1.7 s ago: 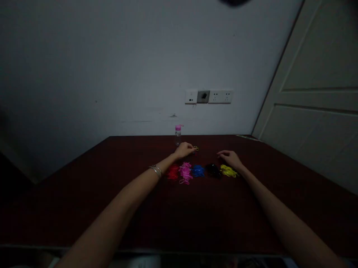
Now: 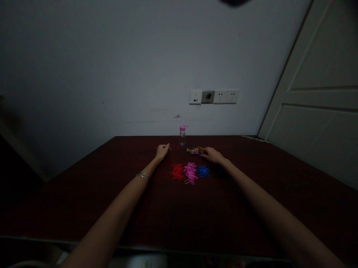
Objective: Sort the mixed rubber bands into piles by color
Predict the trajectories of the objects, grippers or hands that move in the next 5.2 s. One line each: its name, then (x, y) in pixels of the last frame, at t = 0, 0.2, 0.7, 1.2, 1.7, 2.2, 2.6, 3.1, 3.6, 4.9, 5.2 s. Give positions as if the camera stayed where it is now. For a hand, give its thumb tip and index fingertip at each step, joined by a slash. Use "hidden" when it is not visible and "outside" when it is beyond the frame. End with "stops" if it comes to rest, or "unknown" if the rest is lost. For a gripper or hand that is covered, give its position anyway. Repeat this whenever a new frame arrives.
black rubber band: hidden (201, 155) (204, 153) (207, 162) hidden hidden hidden hidden hidden hidden hidden
yellow rubber band: hidden hidden (188, 150) (188, 150) (188, 150) (188, 150) (187, 147) (227, 162) hidden hidden hidden
left hand: (169, 144)/(171, 150) (169, 144)/(171, 150) (169, 144)/(171, 150) (169, 144)/(171, 150) (183, 150)/(182, 150) (188, 151)/(188, 151) (186, 148)/(186, 148) (223, 163)/(225, 163) (211, 150)/(209, 151) (174, 144)/(174, 148) (174, 144)/(175, 148)
right hand: (202, 156)/(202, 156) (203, 155)/(203, 156) (205, 151)/(205, 153) (207, 160)/(207, 162) (209, 158)/(208, 158) (214, 155)/(213, 156) (216, 154)/(215, 155) (227, 152)/(226, 152) (227, 153)/(226, 154) (206, 154)/(202, 153) (208, 153)/(204, 152)

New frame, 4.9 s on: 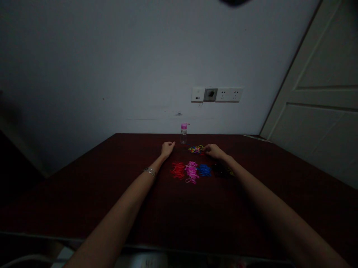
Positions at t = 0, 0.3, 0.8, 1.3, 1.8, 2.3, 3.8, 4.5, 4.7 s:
red rubber band: (205, 151) (205, 152) (182, 161) hidden hidden hidden hidden hidden hidden
left hand: (175, 142)/(175, 146) (175, 142)/(175, 146) (175, 142)/(175, 147) (175, 143)/(175, 146) (176, 146)/(177, 146) (193, 152)/(193, 151) (213, 152)/(213, 153) (172, 144)/(172, 147) (171, 143)/(171, 147)
right hand: (207, 153)/(202, 151) (209, 151)/(205, 151) (189, 160)/(182, 160) (199, 156)/(194, 154) (231, 154)/(229, 153) (230, 156)/(228, 155) (230, 156)/(228, 154) (229, 156)/(227, 155) (223, 155)/(221, 154)

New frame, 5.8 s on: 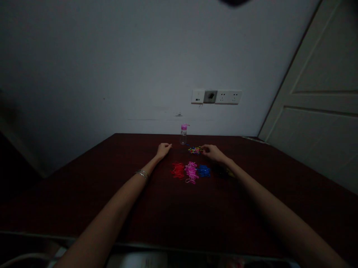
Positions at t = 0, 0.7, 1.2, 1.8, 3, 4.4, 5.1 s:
black rubber band: hidden hidden hidden (200, 159) (217, 167) hidden hidden
left hand: (171, 144)/(171, 148) (171, 145)/(172, 149) (172, 145)/(172, 149) (200, 159)/(199, 157) (215, 166)/(217, 167) (182, 149)/(183, 151) (182, 149)/(184, 152)
right hand: (204, 153)/(200, 150) (198, 155)/(194, 153) (223, 153)/(222, 154) (223, 154)/(221, 155) (223, 155)/(221, 155) (213, 154)/(211, 154) (201, 150)/(203, 150)

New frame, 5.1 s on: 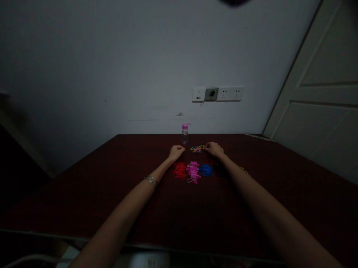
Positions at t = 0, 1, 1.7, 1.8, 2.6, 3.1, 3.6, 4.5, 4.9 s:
black rubber band: (205, 148) (206, 149) (194, 151) (193, 151) (201, 149) (220, 152) (223, 166) hidden hidden
yellow rubber band: (203, 147) (205, 149) (192, 149) (192, 150) (191, 150) (191, 150) (190, 150) (236, 164) hidden
left hand: (184, 148)/(186, 151) (185, 148)/(185, 151) (193, 153)/(192, 152) (192, 153)/(192, 152) (190, 151)/(190, 151) (189, 150)/(189, 151) (189, 151)/(189, 151) (233, 164)/(234, 165) (227, 159)/(230, 158)
right hand: (203, 149)/(205, 149) (207, 149)/(207, 150) (194, 151)/(193, 152) (193, 151)/(192, 152) (202, 149)/(201, 151) (222, 151)/(220, 153) (226, 166)/(224, 167) (244, 154)/(241, 151) (244, 156)/(240, 153)

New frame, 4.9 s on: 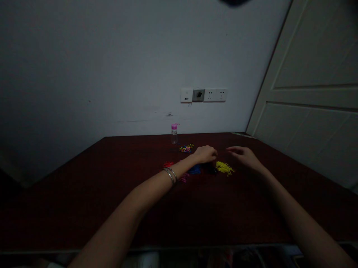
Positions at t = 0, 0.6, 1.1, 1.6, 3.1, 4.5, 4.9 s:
yellow rubber band: hidden hidden hidden (188, 149) (188, 149) (217, 159) (226, 164)
left hand: (215, 157)/(217, 156) (166, 146)/(167, 147) (169, 149)/(169, 150) (170, 151)/(170, 152) (191, 154)/(190, 156) (215, 161)/(214, 161) (225, 165)/(226, 163)
right hand: (229, 153)/(226, 151) (219, 154)/(215, 153) (196, 152)/(193, 152) (191, 151)/(188, 149) (191, 149)/(186, 143) (220, 146)/(219, 144) (222, 148)/(221, 145)

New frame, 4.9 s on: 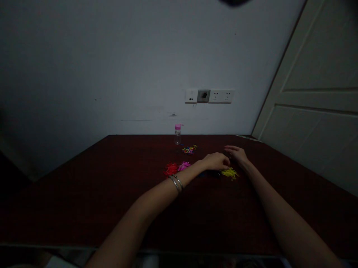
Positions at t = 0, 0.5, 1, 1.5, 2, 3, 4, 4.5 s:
blue rubber band: hidden hidden (188, 152) (188, 151) (198, 167) hidden hidden hidden
yellow rubber band: hidden (195, 146) (195, 146) (195, 146) (195, 146) (197, 145) (198, 145) (221, 163)
left hand: (229, 168)/(229, 166) (191, 152)/(191, 151) (190, 155)/(190, 154) (187, 153)/(188, 153) (196, 168)/(198, 168) (178, 150)/(177, 152) stops
right hand: (225, 150)/(224, 147) (223, 151)/(223, 149) (223, 152)/(222, 150) (223, 152)/(222, 150) (223, 152)/(221, 151) (200, 147)/(196, 145) (201, 147)/(199, 145) (225, 163)/(222, 162)

